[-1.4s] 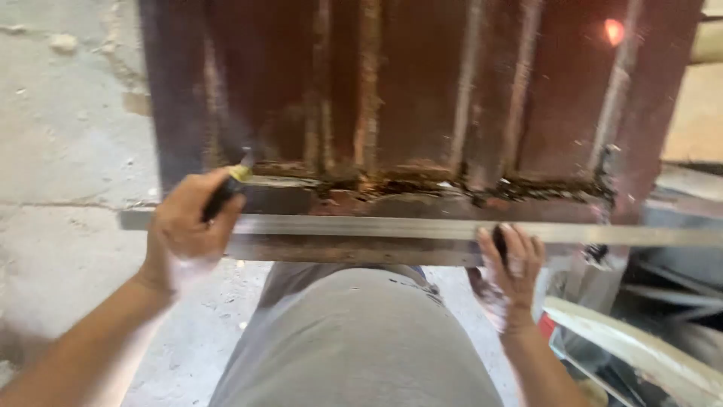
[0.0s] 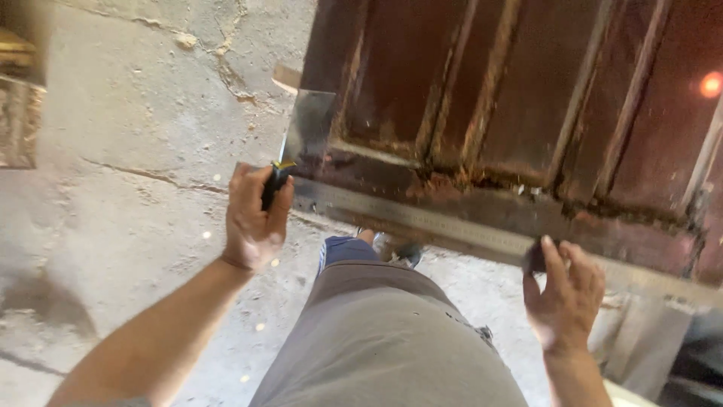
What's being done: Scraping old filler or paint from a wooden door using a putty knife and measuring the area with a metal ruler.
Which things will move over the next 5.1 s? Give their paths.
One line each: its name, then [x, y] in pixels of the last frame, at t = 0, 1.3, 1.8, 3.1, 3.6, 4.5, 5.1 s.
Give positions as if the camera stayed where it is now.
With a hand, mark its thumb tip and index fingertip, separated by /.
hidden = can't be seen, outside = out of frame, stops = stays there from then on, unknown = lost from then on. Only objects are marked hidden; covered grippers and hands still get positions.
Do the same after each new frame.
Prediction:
putty knife with black and yellow handle: [287, 162] [246, 149] [248, 151] [239, 160] [241, 162] [247, 161] [249, 162]
long metal ruler: [465, 233] [421, 210] [408, 201] [411, 206] [412, 207] [421, 209] [419, 208]
left hand: [290, 189]/[285, 186] [229, 177]/[235, 164] [233, 178]/[238, 170] [235, 184]/[225, 192] [237, 186]/[224, 194] [243, 183]/[237, 190] [245, 183]/[240, 191]
right hand: [524, 263]/[545, 239] [482, 246]/[528, 232] [493, 221]/[511, 217] [476, 237]/[529, 223] stops

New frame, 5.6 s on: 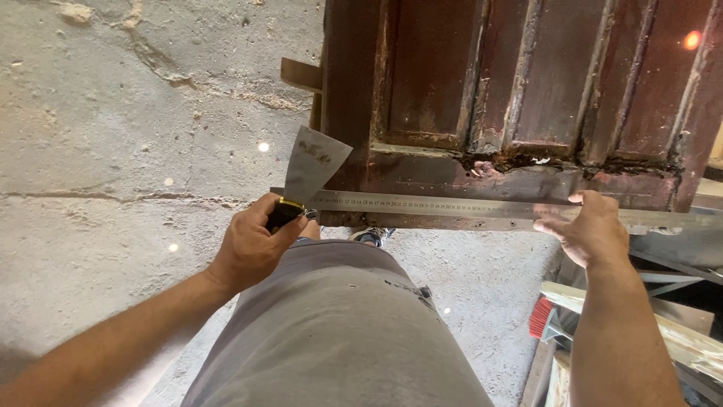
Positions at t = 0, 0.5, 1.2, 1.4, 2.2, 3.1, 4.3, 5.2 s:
putty knife with black and yellow handle: [297, 192] [300, 194] [319, 182] [316, 186] [321, 180] [317, 172] [306, 174] [308, 171]
long metal ruler: [493, 209] [496, 208] [521, 210] [531, 209] [535, 199] [501, 189] [529, 193] [531, 192]
left hand: [304, 219]/[291, 225] [306, 221]/[290, 230] [322, 198]/[313, 184] [314, 200]/[312, 187] [320, 193]/[318, 195] [313, 191]/[309, 176] [303, 195]/[297, 184] [303, 193]/[299, 184]
right hand: [536, 218]/[574, 199] [536, 219]/[574, 198] [544, 224]/[573, 200] [547, 218]/[574, 202] [530, 209]/[551, 193] [443, 199]/[455, 182] [456, 196]/[474, 181] [458, 195]/[472, 179]

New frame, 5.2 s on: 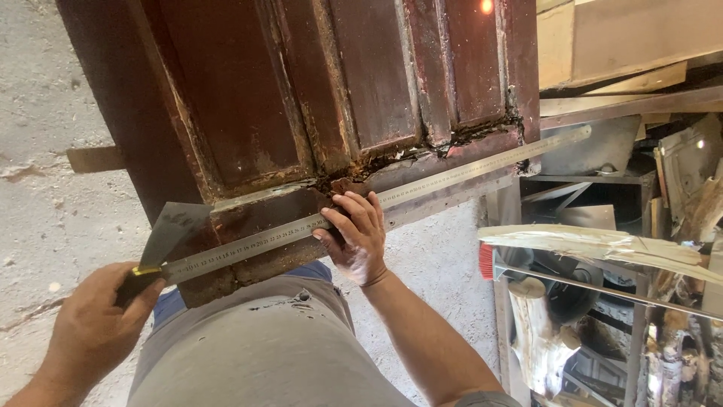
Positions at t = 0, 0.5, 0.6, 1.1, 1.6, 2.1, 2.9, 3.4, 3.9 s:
long metal ruler: [386, 199] [388, 197] [384, 198] [358, 207] [357, 207] [358, 205] [368, 195] [367, 197] [361, 199]
right hand: [315, 231]/[322, 210] [314, 232]/[321, 213] [313, 233]/[319, 214] [307, 234]/[316, 214] [309, 232]/[319, 214] [309, 233]/[318, 213] [316, 233]/[327, 213] [390, 200]/[402, 180] [391, 201]/[403, 180]

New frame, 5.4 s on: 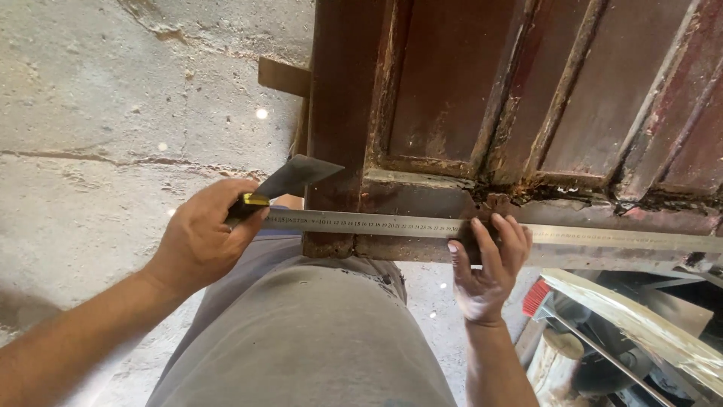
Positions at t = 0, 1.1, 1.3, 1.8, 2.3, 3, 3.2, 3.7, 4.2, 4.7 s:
putty knife with black and yellow handle: [264, 193] [270, 192] [271, 191] [272, 193] [274, 190] [276, 197] [312, 222] [366, 232] [384, 241] [403, 245]
long metal ruler: [497, 232] [509, 234] [517, 234] [517, 234] [506, 236] [519, 241] [519, 243] [535, 249] [539, 251] [543, 252]
left hand: [268, 210]/[262, 197] [268, 212]/[257, 202] [270, 213]/[258, 201] [266, 212]/[249, 213] [272, 213]/[260, 201] [270, 212]/[258, 202] [292, 240]/[303, 216] [312, 251]/[363, 220] [324, 257]/[376, 227] [349, 256]/[393, 226]
right hand: [451, 243]/[474, 223] [453, 243]/[473, 225] [424, 256]/[442, 237] [409, 259]/[439, 233] [398, 246]/[400, 234] [404, 245]/[401, 233] [407, 247]/[401, 235] [410, 248]/[404, 239] stops

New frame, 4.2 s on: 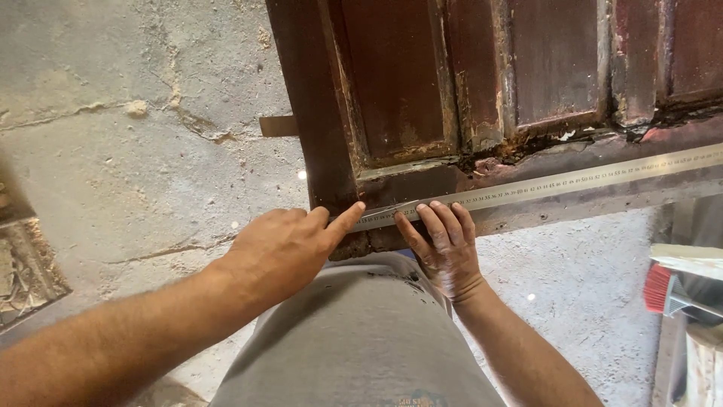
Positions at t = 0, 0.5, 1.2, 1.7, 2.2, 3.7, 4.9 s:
putty knife with black and yellow handle: [366, 213] [381, 210] [364, 212] [348, 214] [338, 219] [276, 241] [351, 201]
long metal ruler: [529, 189] [536, 189] [530, 190] [526, 191] [524, 191] [508, 210] [584, 191]
left hand: [317, 235]/[358, 204] [332, 227]/[370, 199] [312, 228]/[353, 201] [294, 231]/[336, 201] [284, 239]/[326, 205] [290, 257]/[284, 247] [366, 210]/[360, 206]
right hand: [414, 228]/[397, 215] [417, 229]/[397, 218] [419, 229]/[398, 217] [417, 229]/[398, 216] [415, 228]/[397, 216] [455, 245]/[465, 208] [480, 240]/[480, 216]

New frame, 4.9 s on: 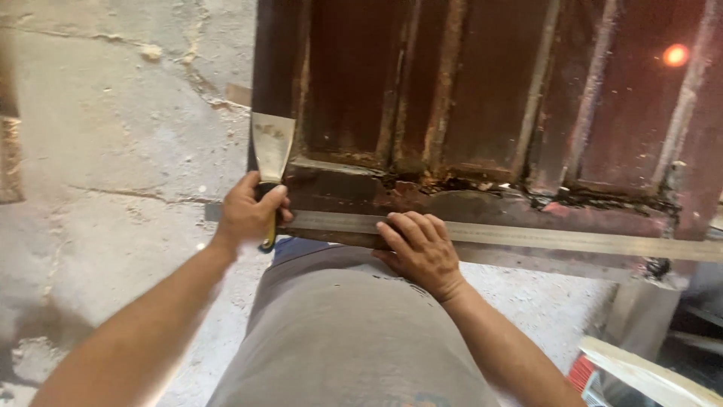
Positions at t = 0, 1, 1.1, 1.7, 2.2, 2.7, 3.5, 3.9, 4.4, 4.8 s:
putty knife with black and yellow handle: [270, 176] [274, 177] [274, 177] [274, 179] [273, 177] [221, 182] [155, 200] [182, 199] [190, 202] [150, 213]
long metal ruler: [469, 233] [483, 244] [481, 243] [486, 244] [460, 245] [408, 235] [342, 231] [365, 233] [405, 236] [386, 245]
left hand: [281, 188]/[279, 184] [283, 186]/[281, 185] [284, 185]/[282, 184] [284, 188]/[284, 185] [282, 186]/[280, 184] [232, 194]/[237, 190] [172, 207]/[171, 209] [197, 207]/[198, 204] [206, 213]/[208, 207] [171, 238]/[172, 228]
right hand: [375, 250]/[378, 227] [376, 248]/[381, 230] [379, 248]/[381, 230] [380, 251]/[385, 231] [375, 252]/[380, 229] [352, 253]/[359, 216] [347, 245]/[350, 211] [360, 241]/[354, 211] [364, 258]/[375, 238] [423, 237]/[397, 226]

